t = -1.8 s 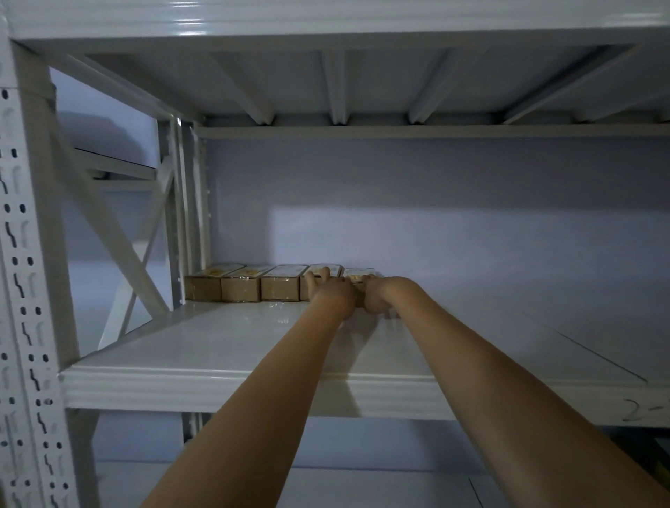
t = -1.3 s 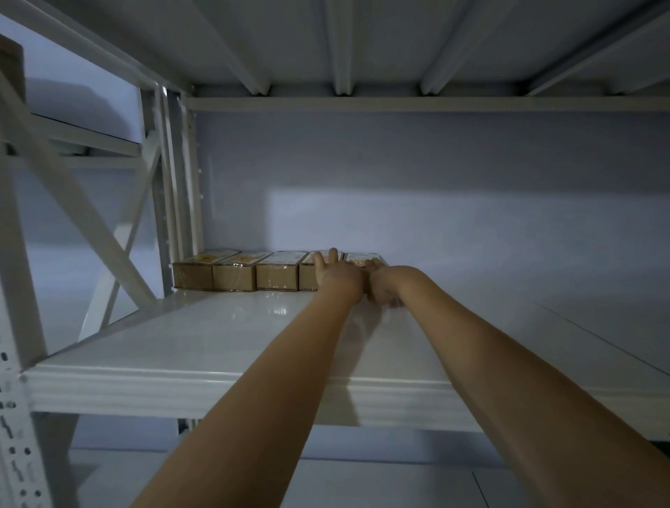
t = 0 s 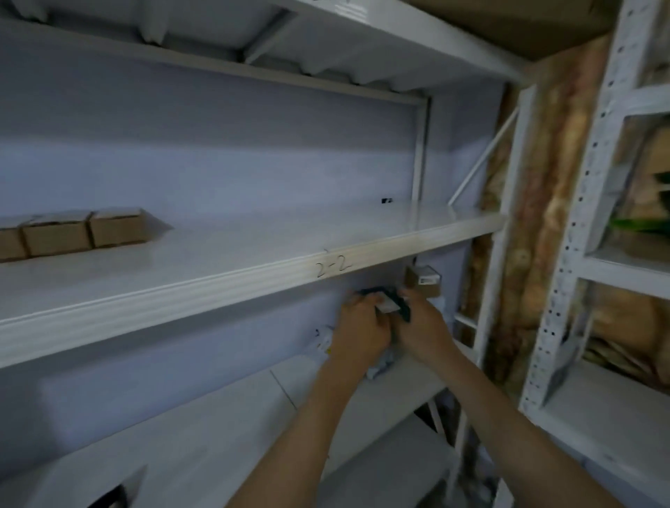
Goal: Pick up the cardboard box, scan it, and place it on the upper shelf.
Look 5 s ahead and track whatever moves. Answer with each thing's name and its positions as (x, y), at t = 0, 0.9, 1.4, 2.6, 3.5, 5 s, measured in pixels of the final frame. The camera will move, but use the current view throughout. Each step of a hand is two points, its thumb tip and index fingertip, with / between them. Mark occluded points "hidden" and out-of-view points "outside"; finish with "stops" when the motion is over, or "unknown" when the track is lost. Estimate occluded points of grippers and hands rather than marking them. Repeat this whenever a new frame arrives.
taller cardboard box with white label: (423, 281) (423, 281) (427, 284) (358, 331) (175, 440) (170, 437)
black corded barcode scanner: (111, 499) (111, 499) (111, 499) (111, 499) outside (98, 461)
left hand: (373, 314)/(376, 319) (431, 296)/(428, 296) (416, 272)/(421, 273) (343, 310)/(356, 316) (110, 500)/outside (112, 455)/(111, 467)
right hand: (390, 310)/(391, 300) (456, 297)/(454, 290) (433, 270)/(440, 273) (367, 303)/(356, 319) (183, 397)/(178, 410) (162, 435)/(178, 411)

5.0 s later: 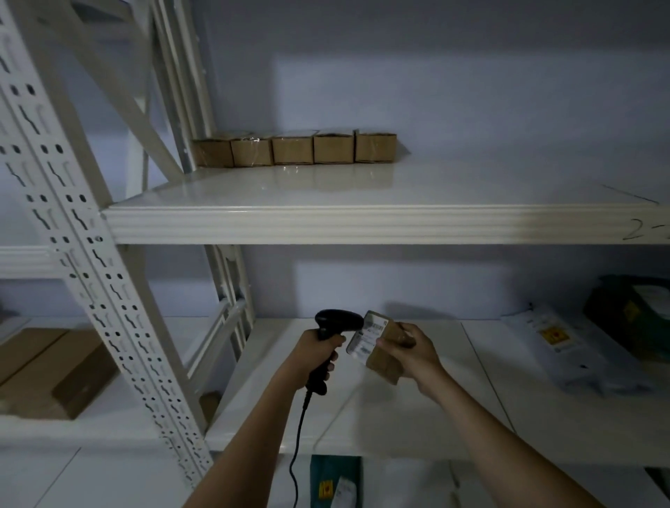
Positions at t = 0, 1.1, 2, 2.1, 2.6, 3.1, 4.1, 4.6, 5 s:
left hand: (343, 339)/(340, 347) (348, 342)/(344, 348) (343, 343)/(341, 346) (343, 343)/(341, 346) (341, 344)/(338, 348) (336, 343)/(335, 346) (336, 342)/(335, 343) (337, 346)/(334, 346) (333, 349)/(331, 348)

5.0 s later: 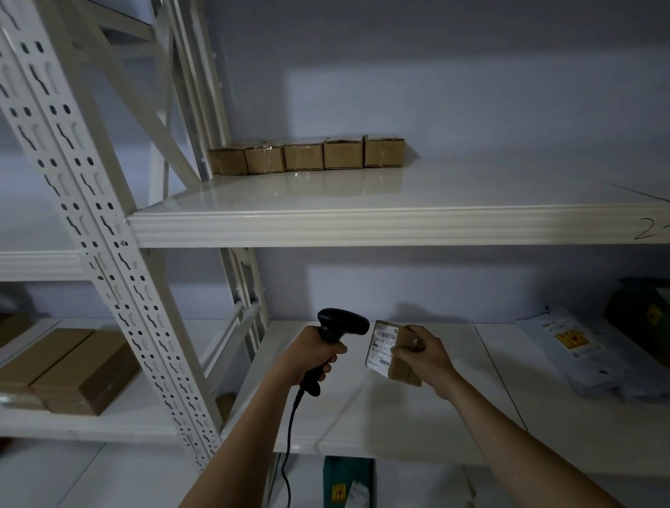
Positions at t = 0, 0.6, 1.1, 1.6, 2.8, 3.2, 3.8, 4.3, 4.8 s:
taller cardboard box with white label: (395, 352) (394, 352) (393, 358) (387, 373) (417, 339) (533, 295) (512, 167) (453, 157) (423, 149)
black corded barcode scanner: (330, 336) (327, 335) (319, 361) (317, 379) (312, 386) (312, 386) hidden hidden hidden
left hand: (343, 350)/(342, 348) (341, 351)/(336, 348) (328, 373)/(327, 370) (323, 388)/(317, 392) (413, 344)/(405, 317) (567, 297)/(526, 238) (517, 164)/(514, 127) (415, 136)/(437, 122) (396, 134)/(405, 126)
right hand: (394, 350)/(398, 330) (394, 351)/(397, 331) (396, 347)/(406, 335) (393, 356)/(406, 358) (424, 324)/(427, 318) (588, 302)/(570, 257) (545, 159)/(550, 127) (477, 150)/(469, 124) (448, 143)/(439, 135)

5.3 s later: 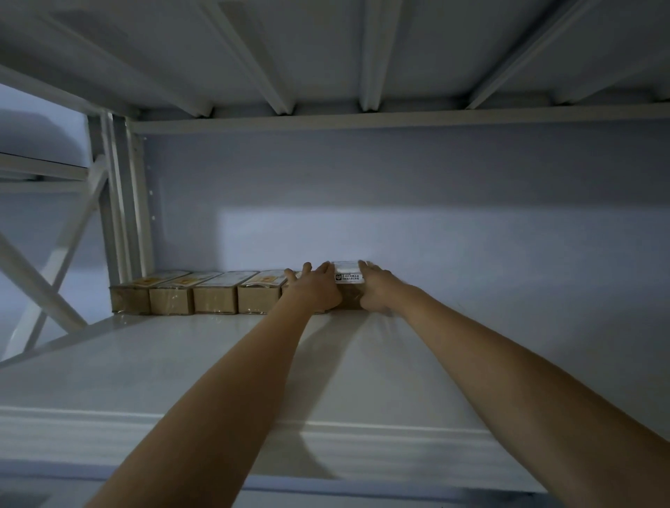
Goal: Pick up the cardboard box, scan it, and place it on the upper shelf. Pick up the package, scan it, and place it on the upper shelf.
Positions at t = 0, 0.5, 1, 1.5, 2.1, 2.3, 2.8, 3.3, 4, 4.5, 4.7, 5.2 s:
left hand: (330, 291)/(332, 263) (370, 273)/(365, 266) outside outside outside outside outside outside outside outside outside outside
right hand: (362, 301)/(363, 259) (384, 279)/(395, 242) outside outside outside outside outside outside outside outside outside outside

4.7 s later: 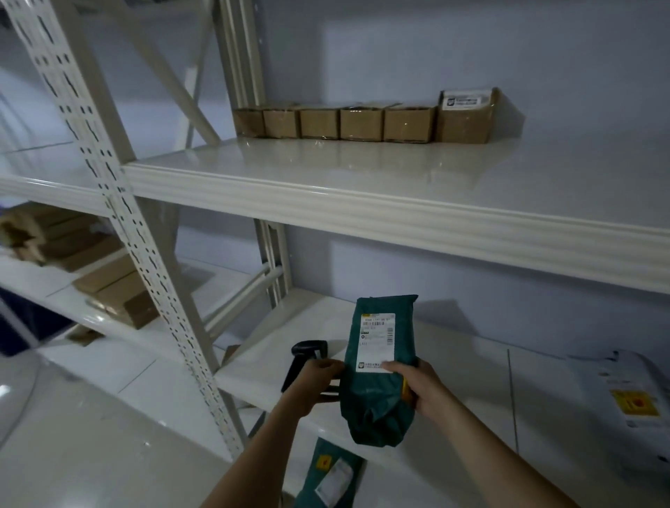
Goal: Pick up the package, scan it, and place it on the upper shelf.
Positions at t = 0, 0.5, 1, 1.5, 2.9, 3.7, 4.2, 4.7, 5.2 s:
black corded barcode scanner: (304, 358) (301, 362) (299, 346) (276, 344) (315, 314) (292, 345) (299, 356) stops
green plastic mailer package: (379, 370) (357, 349) (354, 355) (347, 360) (351, 352) (358, 366) (363, 386) (361, 363) (394, 397)
left hand: (343, 365)/(347, 369) (307, 362)/(291, 368) (298, 353)/(302, 351) (280, 354)/(279, 356) (316, 322)/(316, 327) (294, 355)/(294, 353) (293, 365)/(293, 368) (334, 328)/(342, 337) (378, 336)/(388, 343)
right hand: (379, 367)/(385, 358) (354, 345)/(363, 341) (352, 347)/(362, 347) (334, 365)/(357, 360) (338, 359)/(365, 348) (355, 365)/(369, 360) (361, 381)/(374, 381) (372, 349)/(402, 351) (431, 349)/(415, 359)

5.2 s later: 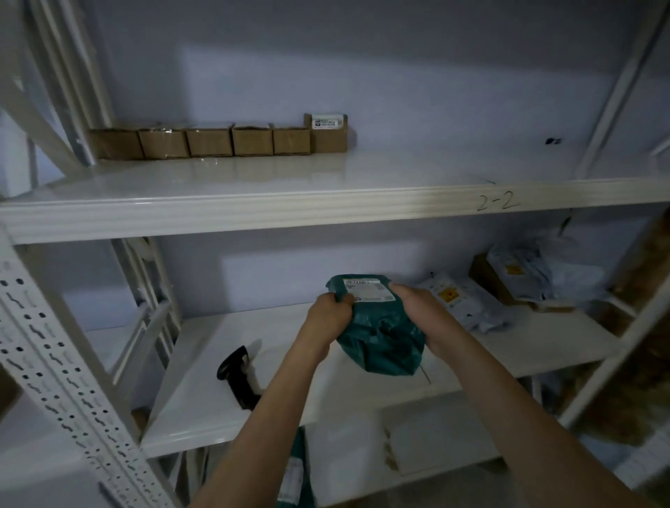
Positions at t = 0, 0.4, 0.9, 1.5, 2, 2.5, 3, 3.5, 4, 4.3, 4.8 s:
green plastic mailer package: (377, 324) (465, 291) (552, 204) (434, 138) (393, 153) (375, 150) (383, 146) stops
left hand: (347, 294)/(348, 300) (461, 243)/(455, 259) (573, 146)/(553, 151) (429, 110)/(417, 113) (381, 147)/(378, 149) (366, 142)/(354, 146) (373, 122)/(360, 125) (528, 151)/(525, 145) (597, 244)/(596, 247) (516, 279)/(524, 280) (459, 289)/(452, 297)
right hand: (387, 284)/(375, 298) (497, 236)/(484, 260) (650, 124)/(610, 141) (460, 91)/(446, 101) (409, 147)/(393, 137) (390, 148)/(377, 140) (407, 127)/(411, 125) (550, 156)/(545, 142) (646, 246)/(632, 248) (578, 275)/(570, 275) (491, 284)/(496, 286)

